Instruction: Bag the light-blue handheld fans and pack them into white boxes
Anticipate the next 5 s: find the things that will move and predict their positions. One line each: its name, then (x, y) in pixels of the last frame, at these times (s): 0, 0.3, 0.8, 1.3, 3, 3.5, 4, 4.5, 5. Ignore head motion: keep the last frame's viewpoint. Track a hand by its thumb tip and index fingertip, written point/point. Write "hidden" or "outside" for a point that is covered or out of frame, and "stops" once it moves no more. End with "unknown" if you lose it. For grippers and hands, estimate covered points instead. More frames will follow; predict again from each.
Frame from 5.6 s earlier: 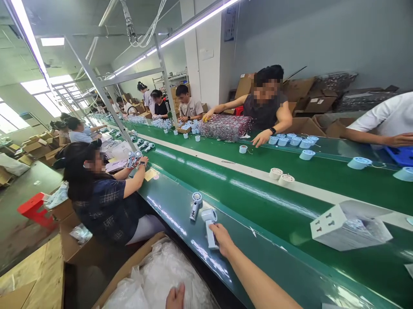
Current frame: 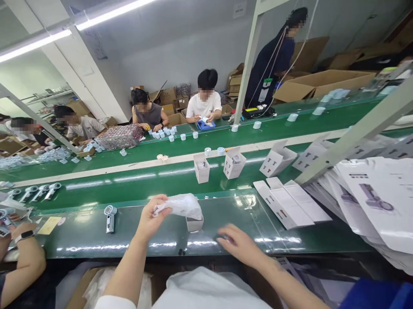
light-blue handheld fan: (181, 206) (180, 210) (193, 214) hidden hidden hidden hidden hidden hidden
light-blue handheld fan: (110, 218) (110, 218) (110, 218) (110, 218) hidden (138, 272) (174, 249) (210, 230) (226, 229)
translucent plastic bag: (181, 205) (177, 209) (192, 210) (195, 207) hidden hidden hidden hidden hidden
translucent plastic bag: hidden hidden hidden hidden hidden hidden (141, 242) (201, 207) (231, 203)
white product box: (194, 222) (193, 223) (193, 227) (194, 218) hidden hidden (186, 170) stops
left hand: (170, 209)/(168, 209) (164, 205)/(164, 202) (182, 221)/(190, 214) (191, 221)/(192, 213) outside outside (144, 250)/(148, 254) (188, 222)/(193, 216) (221, 213)/(219, 208)
right hand: (218, 243)/(216, 235) (196, 228)/(187, 202) (192, 227)/(189, 208) (193, 231)/(189, 214) unknown

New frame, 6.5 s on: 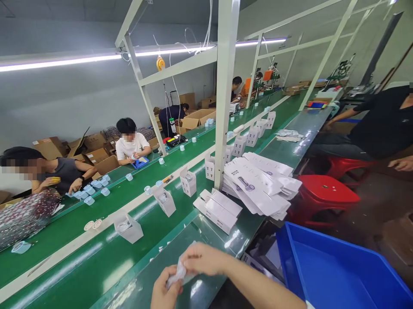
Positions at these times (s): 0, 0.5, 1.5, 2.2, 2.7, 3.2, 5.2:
light-blue handheld fan: (181, 273) (169, 246) hidden hidden hidden hidden hidden
translucent plastic bag: (181, 271) (170, 245) (177, 250) hidden hidden hidden hidden
white product box: (215, 213) (209, 215) (181, 259) (153, 271) (90, 265) (100, 254) (100, 254)
white product box: (226, 203) (218, 207) (185, 236) (191, 237) (180, 247) (166, 259) (166, 256)
left hand: (182, 277)/(181, 273) (155, 250)/(157, 251) (170, 259)/(173, 250) (149, 284)/(151, 281) (88, 269)/(88, 269) outside/(106, 297) unknown
right hand: (187, 253)/(186, 255) (199, 197)/(201, 195) (182, 244)/(183, 249) (191, 244)/(188, 247) unknown

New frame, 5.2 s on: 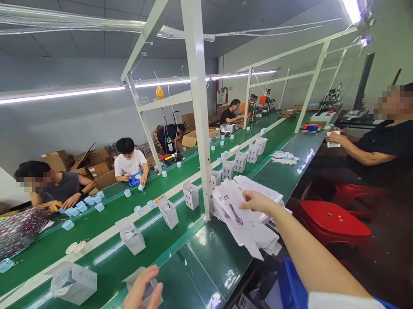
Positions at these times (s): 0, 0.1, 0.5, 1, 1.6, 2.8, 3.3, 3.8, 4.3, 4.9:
white product box: (237, 219) (240, 230) (207, 308) outside outside outside outside outside (180, 289) (171, 260)
right hand: (237, 208)/(244, 204) (234, 220)/(242, 214) (200, 275)/(209, 270) outside/(157, 283) outside/(146, 295) outside/(156, 297) outside outside outside/(183, 287) (180, 278)/(171, 250)

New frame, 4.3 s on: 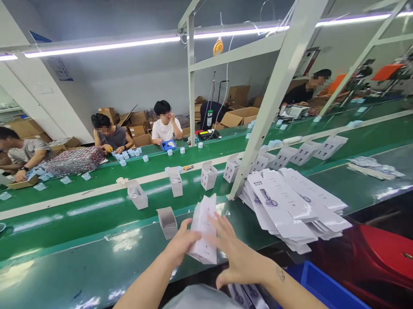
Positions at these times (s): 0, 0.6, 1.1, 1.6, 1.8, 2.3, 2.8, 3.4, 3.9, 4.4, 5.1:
white product box: (204, 230) (194, 212) (188, 207) stops
white product box: hidden (275, 208) (273, 204) (278, 206) (271, 235) (230, 270) (206, 254) (183, 239) (181, 249) (179, 248) (182, 255)
left hand: (202, 233)/(197, 222) (195, 253)/(195, 249) unknown
right hand: (216, 265)/(207, 230) (198, 227)/(194, 206) (269, 182)/(283, 179) (278, 188)/(287, 186) (266, 218)/(272, 215) (221, 259)/(217, 245) (216, 270)/(188, 227) (187, 260)/(180, 233) (186, 262)/(176, 225) (187, 273)/(178, 232) (199, 279)/(179, 231)

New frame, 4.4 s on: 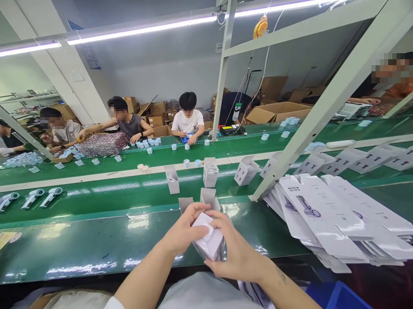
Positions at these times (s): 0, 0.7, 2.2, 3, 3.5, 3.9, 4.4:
white product box: (209, 237) (213, 244) (225, 202) (224, 199) stops
white product box: hidden hidden (313, 211) (314, 210) (274, 259) (252, 264) (237, 247)
left hand: (207, 231)/(207, 211) (210, 234)/(205, 214) (228, 248)/(222, 244) unknown
right hand: (213, 262)/(206, 222) (226, 270)/(209, 221) (223, 223)/(218, 197) (317, 194)/(339, 190) (276, 252)/(271, 240) (254, 254)/(238, 236) (248, 256)/(216, 218)

